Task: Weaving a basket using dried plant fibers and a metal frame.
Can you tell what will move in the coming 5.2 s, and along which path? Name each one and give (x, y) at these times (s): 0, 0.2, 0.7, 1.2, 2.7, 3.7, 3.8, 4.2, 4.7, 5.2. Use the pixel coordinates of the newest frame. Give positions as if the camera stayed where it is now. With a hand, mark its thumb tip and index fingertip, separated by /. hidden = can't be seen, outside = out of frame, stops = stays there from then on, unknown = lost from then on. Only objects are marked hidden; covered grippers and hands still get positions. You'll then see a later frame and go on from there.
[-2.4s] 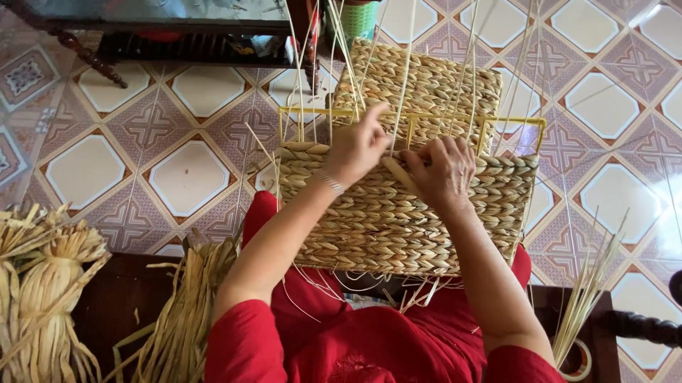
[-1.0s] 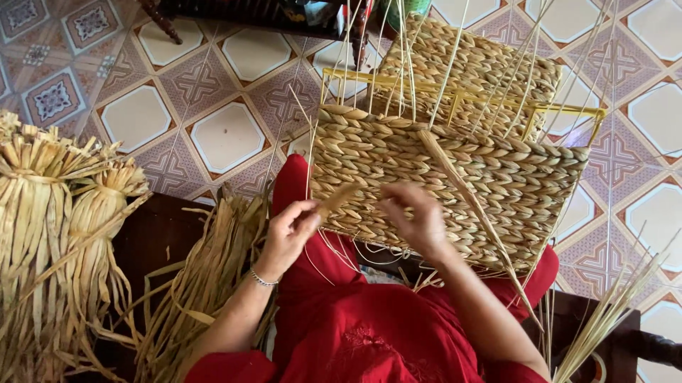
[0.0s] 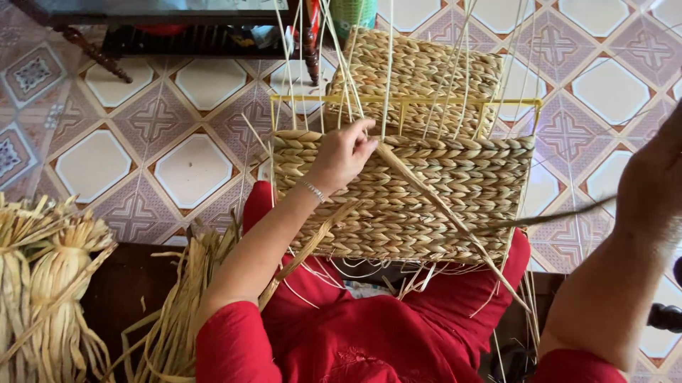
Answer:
partly woven basket on yellow metal frame: (400, 194) (396, 193) (399, 190) (398, 193) (386, 202) (386, 198) (386, 199) (385, 201) (382, 199) (377, 199)
tan dried fiber strand: (448, 212) (446, 210) (428, 194) (427, 196) hidden hidden (441, 191) (440, 193) (440, 198) (444, 208)
greenish-brown dried fiber strand: (554, 216) (614, 214) (509, 173) (511, 180) (373, 87) (411, 139) (415, 143) (424, 138) (433, 143) (480, 197)
left hand: (376, 140)/(376, 128) (388, 131)/(385, 117) (374, 143)/(375, 144) (382, 128)/(377, 113) (388, 142)/(383, 147) (386, 125)/(380, 127) (389, 127)/(382, 123) (387, 122)/(383, 124) (392, 138)/(379, 144) (394, 133)/(375, 146)
right hand: (600, 117)/(590, 118) (526, 107)/(532, 112) (398, 133)/(414, 135) (404, 143)/(415, 134) (395, 130)/(389, 129) (429, 147)/(435, 137) (436, 145)/(436, 136) (454, 140)/(441, 148) (460, 148)/(452, 162) (530, 187)/(512, 208)

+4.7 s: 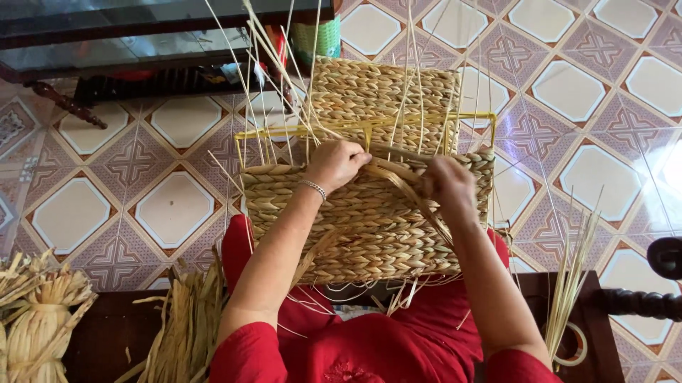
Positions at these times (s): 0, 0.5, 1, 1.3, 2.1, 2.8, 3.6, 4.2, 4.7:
tan dried fiber strand: (423, 210) (428, 219) (426, 220) (424, 191) (439, 146) (421, 165) (545, 142) (488, 156) (424, 169)
greenish-brown dried fiber strand: (410, 157) (460, 206) (471, 188) (472, 190) (449, 194) (421, 188) (462, 197) (438, 185) (428, 183)
left hand: (370, 156)/(359, 163) (372, 151)/(355, 165) (371, 155)/(357, 155) (366, 156)/(378, 152) (380, 148)/(380, 151) (383, 140)/(388, 132) (409, 162)/(395, 169) (391, 158)/(386, 161) (394, 149)/(393, 147)
right hand: (436, 160)/(430, 174) (505, 193)/(490, 214) (487, 195)/(474, 192) (442, 208)/(440, 204) (446, 153)/(455, 148) (421, 206)/(429, 190) (450, 146)/(477, 152) (408, 157)/(433, 154) (432, 176)/(439, 175)

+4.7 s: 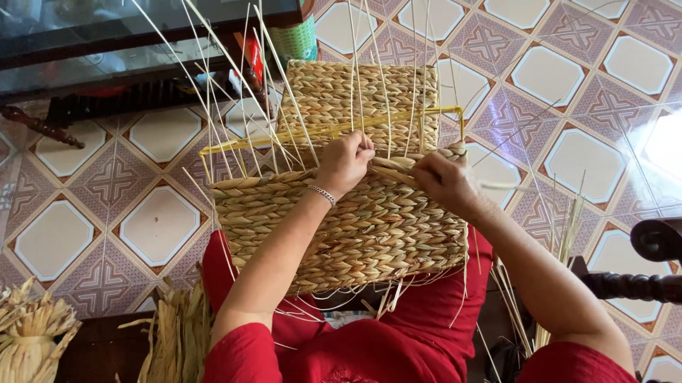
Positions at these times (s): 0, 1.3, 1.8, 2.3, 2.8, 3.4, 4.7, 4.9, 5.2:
partly woven basket on yellow metal frame: (343, 221) (342, 223) (341, 219) (337, 220) (338, 221) (344, 224) (331, 225) stops
tan dried fiber strand: (405, 165) (453, 186) (459, 175) (486, 136) (500, 154) (435, 168) (454, 172) (454, 168) (439, 172)
greenish-brown dried fiber strand: (410, 179) (475, 139) (460, 153) (419, 171) (454, 208) (513, 116) (544, 173) (547, 185) (452, 163)
left hand: (374, 147)/(372, 146) (396, 146)/(385, 156) (375, 127)/(378, 155) (384, 151)/(382, 146) (384, 138)/(369, 104) (414, 176)/(404, 166) (385, 137)/(375, 115) (391, 138)/(377, 102) (391, 136)/(389, 139)
right hand: (413, 171)/(420, 170) (467, 143)/(491, 151) (453, 150)/(450, 150) (407, 149)/(422, 149) (419, 173)/(425, 166) (450, 127)/(453, 132) (466, 170)/(501, 185) (477, 169)/(498, 184) (476, 163)/(465, 161)

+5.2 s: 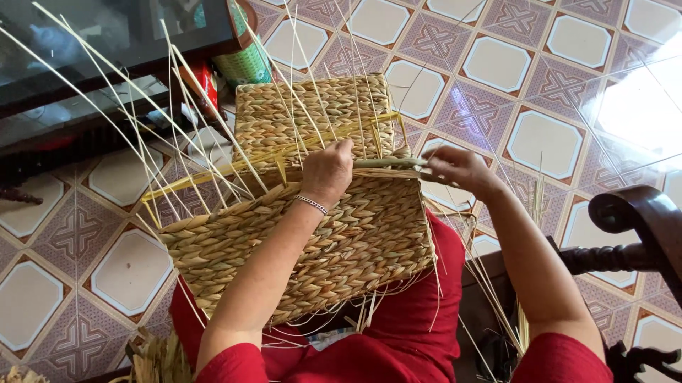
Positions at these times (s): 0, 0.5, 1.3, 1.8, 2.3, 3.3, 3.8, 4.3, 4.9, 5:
tan dried fiber strand: (400, 173) (402, 179) (398, 156) (405, 146) (412, 136) (400, 159) (398, 164) (406, 172) (432, 181) (425, 177)
greenish-brown dried fiber strand: (410, 163) (408, 170) (404, 165) (419, 172) (435, 178) (458, 180) (451, 180) (443, 124) (454, 134) (453, 135)
left hand: (348, 144)/(347, 147) (352, 152)/(351, 157) (365, 173)/(374, 153) (374, 172)/(370, 167) (367, 156)/(367, 147) (364, 155)/(361, 153) (358, 145)/(364, 140) (388, 175)/(379, 169) (370, 159)/(373, 155) (370, 157)/(369, 152)
right hand: (431, 160)/(423, 159) (417, 178)/(414, 180) (406, 148)/(414, 149) (370, 141)/(380, 144) (399, 143)/(424, 143) (411, 158)/(425, 164) (410, 174)/(415, 165) (413, 133)/(412, 135) (390, 153)/(413, 142) (388, 151)/(410, 141)

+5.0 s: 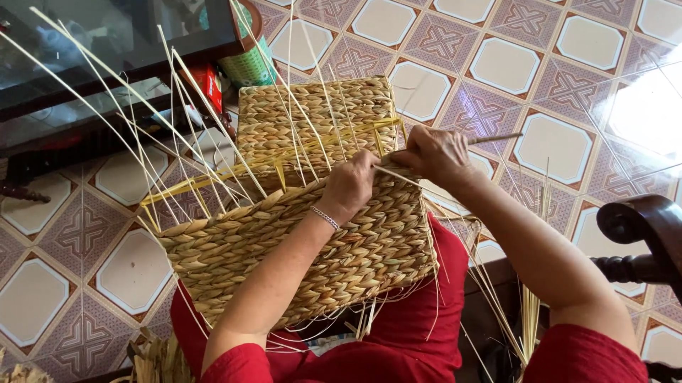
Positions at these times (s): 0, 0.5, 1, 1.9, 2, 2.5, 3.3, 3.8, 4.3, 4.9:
tan dried fiber strand: (431, 186) (401, 170) (495, 151) (480, 144) (480, 146) (436, 146) (434, 178) (477, 156) (432, 185) (426, 191)
greenish-brown dried fiber strand: (458, 144) (438, 165) (435, 168) (431, 173) (426, 174) (430, 166) (394, 98) (396, 95) (382, 120) (384, 133)
left hand: (376, 165)/(375, 160) (376, 145)/(376, 143) (389, 180)/(399, 159) (385, 158)/(384, 158) (384, 153)/(378, 156) (387, 146)/(392, 146) (389, 148)/(384, 140) (390, 147)/(381, 133) (391, 161)/(385, 164) (373, 163)/(380, 157)
right hand: (393, 159)/(416, 150) (412, 170)/(411, 165) (407, 147)/(405, 134) (394, 150)/(418, 143) (397, 153)/(417, 148) (433, 175)/(443, 169) (405, 129)/(404, 139) (405, 152)/(409, 135) (399, 139)/(389, 139) (409, 133)/(402, 133)

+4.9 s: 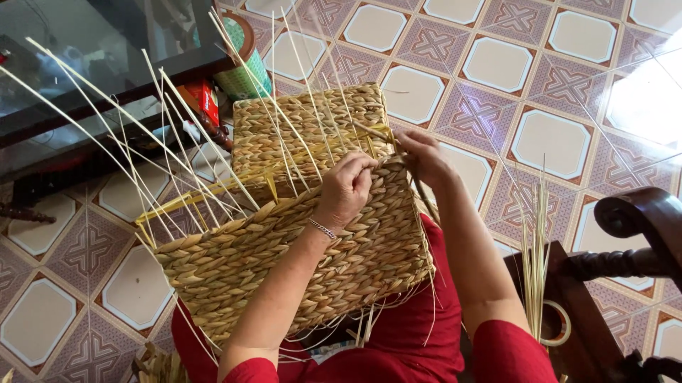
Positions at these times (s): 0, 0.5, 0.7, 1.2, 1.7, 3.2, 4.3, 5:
tan dried fiber strand: (422, 191) (415, 168) (429, 175) (439, 177) (416, 118) hidden (403, 153) (384, 173)
greenish-brown dried fiber strand: (378, 134) (428, 127) (421, 142) (365, 172) (364, 174) (389, 192) (420, 200) (420, 202)
left hand: (366, 167)/(373, 160) (368, 173)/(376, 168) (382, 161)/(388, 153) (386, 151)/(385, 151) (388, 154)/(390, 148) (379, 148)/(360, 128) (399, 178)/(398, 169) (383, 192)/(387, 181)
right hand: (403, 134)/(397, 134) (436, 125)/(427, 125) (431, 143)/(423, 144) (407, 164)/(409, 159) (403, 135)/(416, 127) (386, 145)/(375, 144) (412, 152)/(405, 157) (407, 152)/(398, 160)

